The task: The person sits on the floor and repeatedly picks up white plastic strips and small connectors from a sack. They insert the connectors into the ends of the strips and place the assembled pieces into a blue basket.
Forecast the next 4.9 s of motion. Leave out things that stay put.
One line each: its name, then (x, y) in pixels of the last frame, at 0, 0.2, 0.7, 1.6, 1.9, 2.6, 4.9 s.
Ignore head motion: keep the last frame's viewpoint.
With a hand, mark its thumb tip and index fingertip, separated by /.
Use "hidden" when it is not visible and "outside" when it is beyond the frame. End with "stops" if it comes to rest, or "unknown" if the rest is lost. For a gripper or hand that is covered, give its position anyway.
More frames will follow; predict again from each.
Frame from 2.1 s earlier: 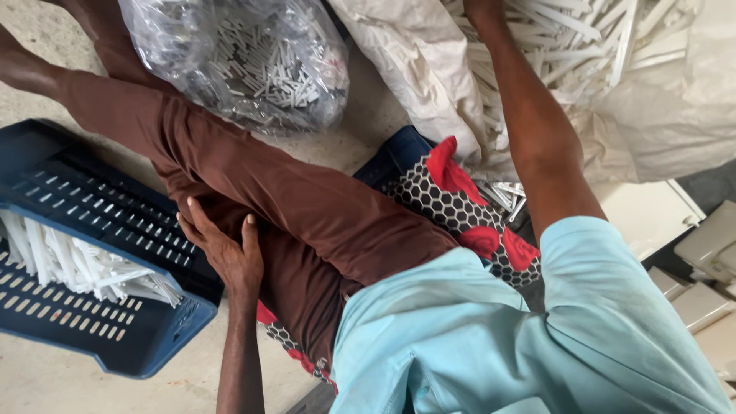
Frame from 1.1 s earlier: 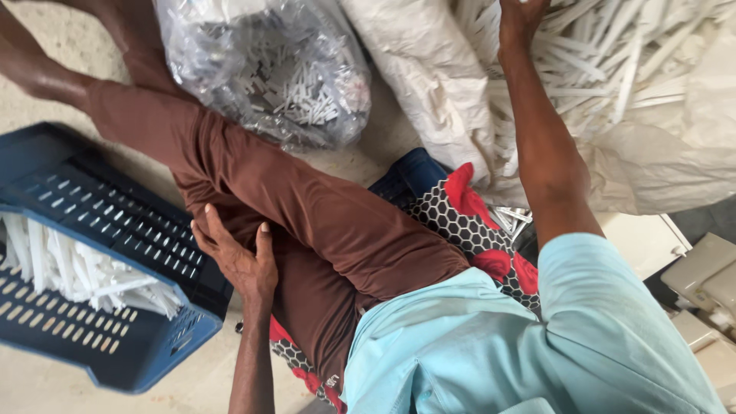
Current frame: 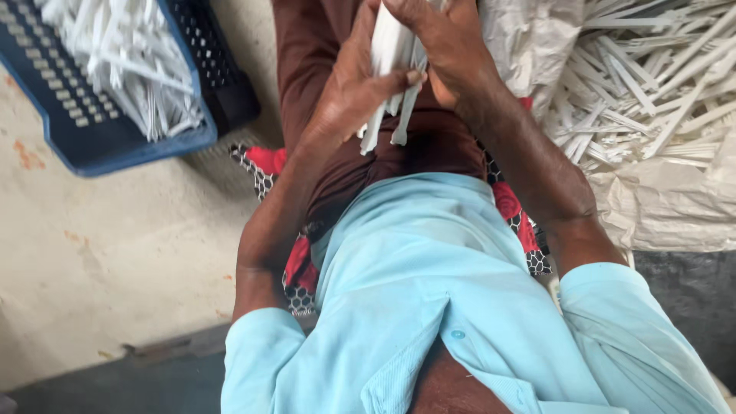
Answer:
bunch of long white plastic strips: (393, 58) (352, 81) (347, 85) (364, 73) (306, 66) (304, 95) (284, 81)
left hand: (418, 82)/outside (374, 89)/(353, 24) (355, 105)/(356, 80) (357, 93)/(359, 82) (324, 79)/(326, 75) (316, 110)/(315, 80) (305, 90)/(300, 89)
right hand: (400, 0)/outside (378, 10)/(378, 13) (409, 24)/(399, 17) (395, 28)/outside (409, 33)/(408, 15) (333, 193)/(302, 189) unknown

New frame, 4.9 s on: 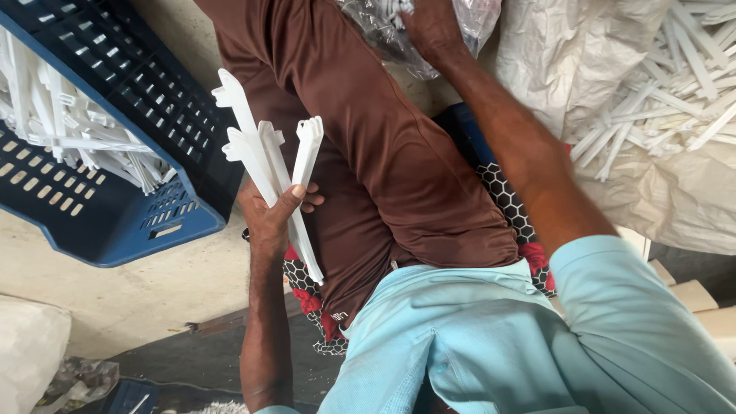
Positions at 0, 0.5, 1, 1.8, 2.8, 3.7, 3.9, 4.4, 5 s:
bunch of long white plastic strips: (271, 167) (272, 167) (271, 166) (275, 157) (315, 178) (387, 140) (366, 141) (348, 148) (328, 168)
handful of small white connectors: hidden hidden hidden (436, 10) (486, 88) (492, 129) (493, 138) (525, 139) (483, 143)
left hand: (301, 185)/(291, 158) (302, 183)/(300, 170) (303, 183)/(300, 168) (304, 176)/(291, 147) (340, 200)/(334, 183) (384, 169)/(366, 149) (367, 165)/(348, 147) (364, 171)/(328, 148) (355, 181)/(336, 166)

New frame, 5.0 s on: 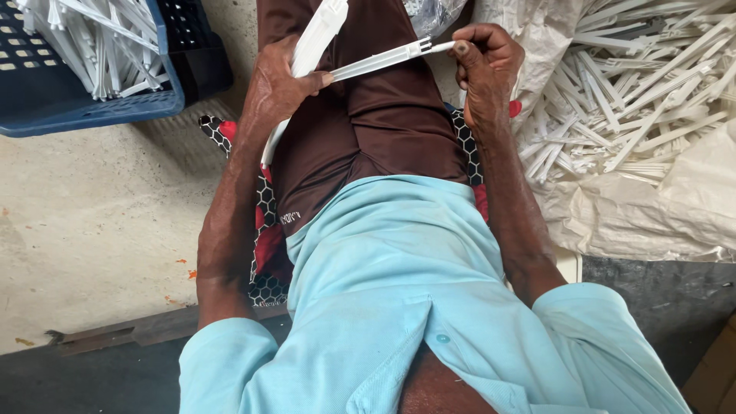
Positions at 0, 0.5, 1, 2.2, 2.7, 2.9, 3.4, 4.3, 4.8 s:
bunch of long white plastic strips: (308, 55) (313, 56) (318, 54) (318, 53) (316, 56) (317, 54) (320, 55) (330, 3) (333, 1)
handful of small white connectors: (449, 47) (437, 47) (432, 45) (430, 46) (429, 49) (428, 46) (430, 44) (448, 15) outside
left hand: (330, 77)/(316, 60) (334, 82)/(315, 58) (336, 82)/(314, 62) (333, 80)/(314, 60) (334, 82)/(313, 59) (332, 82)/(311, 63) (334, 80)/(313, 54) (342, 45)/(326, 24) (340, 49)/(327, 20)
right hand: (457, 41)/(458, 36) (437, 44)/(442, 38) (435, 37)/(438, 49) (437, 40)/(441, 61) (436, 51)/(438, 62) (432, 38)/(438, 61) (437, 37)/(444, 60) (430, 17)/(456, 15) outside/(456, 6)

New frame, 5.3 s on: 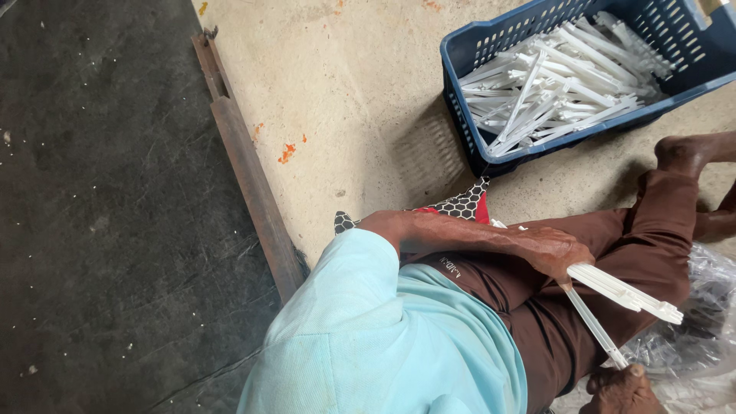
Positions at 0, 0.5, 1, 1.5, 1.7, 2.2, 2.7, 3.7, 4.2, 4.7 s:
bunch of long white plastic strips: (604, 284) (604, 285) (576, 290) (563, 286) (562, 286) (556, 283) (550, 283) (529, 172) hidden hidden
handful of small white connectors: (623, 365) (618, 364) (614, 378) (609, 395) (603, 381) (607, 392) (607, 376) outside outside (610, 404)
left hand: (565, 292)/(579, 277) (566, 293)/(580, 277) (545, 298)/(558, 280) (547, 298)/(569, 277) (547, 299)/(568, 278) (544, 299)/(552, 276) (541, 297)/(542, 272) (497, 127)/(486, 116) (511, 159)/(499, 156) (580, 203)/(573, 209)
right hand: (631, 358)/(606, 359) (632, 372)/(609, 389) (596, 388)/(594, 386) (611, 387)/(601, 392) (609, 384)/(596, 390) (607, 388)/(604, 390) (615, 377)/(591, 396) outside outside (623, 406)/(613, 400)

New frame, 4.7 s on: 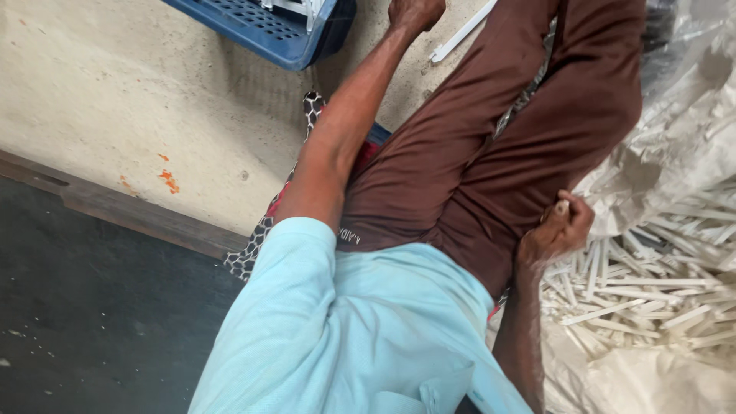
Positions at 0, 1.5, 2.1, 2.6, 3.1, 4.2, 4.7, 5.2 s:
bunch of long white plastic strips: hidden outside (366, 66) (447, 170) (483, 176) (461, 159) (456, 153) (457, 154)
handful of small white connectors: (562, 207) (569, 188) (583, 217) (563, 244) (523, 208) (544, 235) (555, 222) (549, 219)
left hand: outside/(435, 2) outside (381, 83)/(377, 44) (438, 195)/(442, 173) (466, 215)/(479, 170) (453, 180)/(448, 157) (452, 176)/(449, 150) (450, 174)/(449, 153)
right hand: (572, 206)/(566, 196) (573, 186)/(566, 178) (607, 211)/(612, 198) (593, 247)/(582, 237) (520, 204)/(520, 188) (564, 227)/(559, 222) (549, 213)/(557, 208) (539, 208)/(540, 203)

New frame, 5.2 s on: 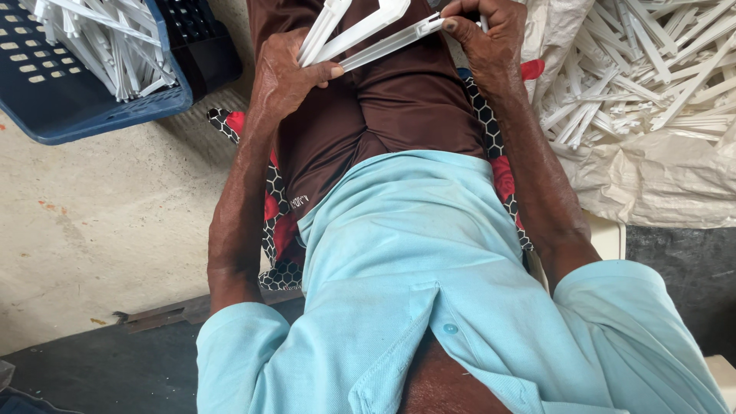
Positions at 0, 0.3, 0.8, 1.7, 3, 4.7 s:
handful of small white connectors: (466, 22) (440, 20) (440, 22) (443, 22) (438, 28) hidden
right hand: (442, 20)/(446, 17) (441, 9)/(454, 30) (451, 13)/(453, 34) (458, 12)/(457, 33) (451, 25)/(457, 43) (459, 43)/(463, 42)

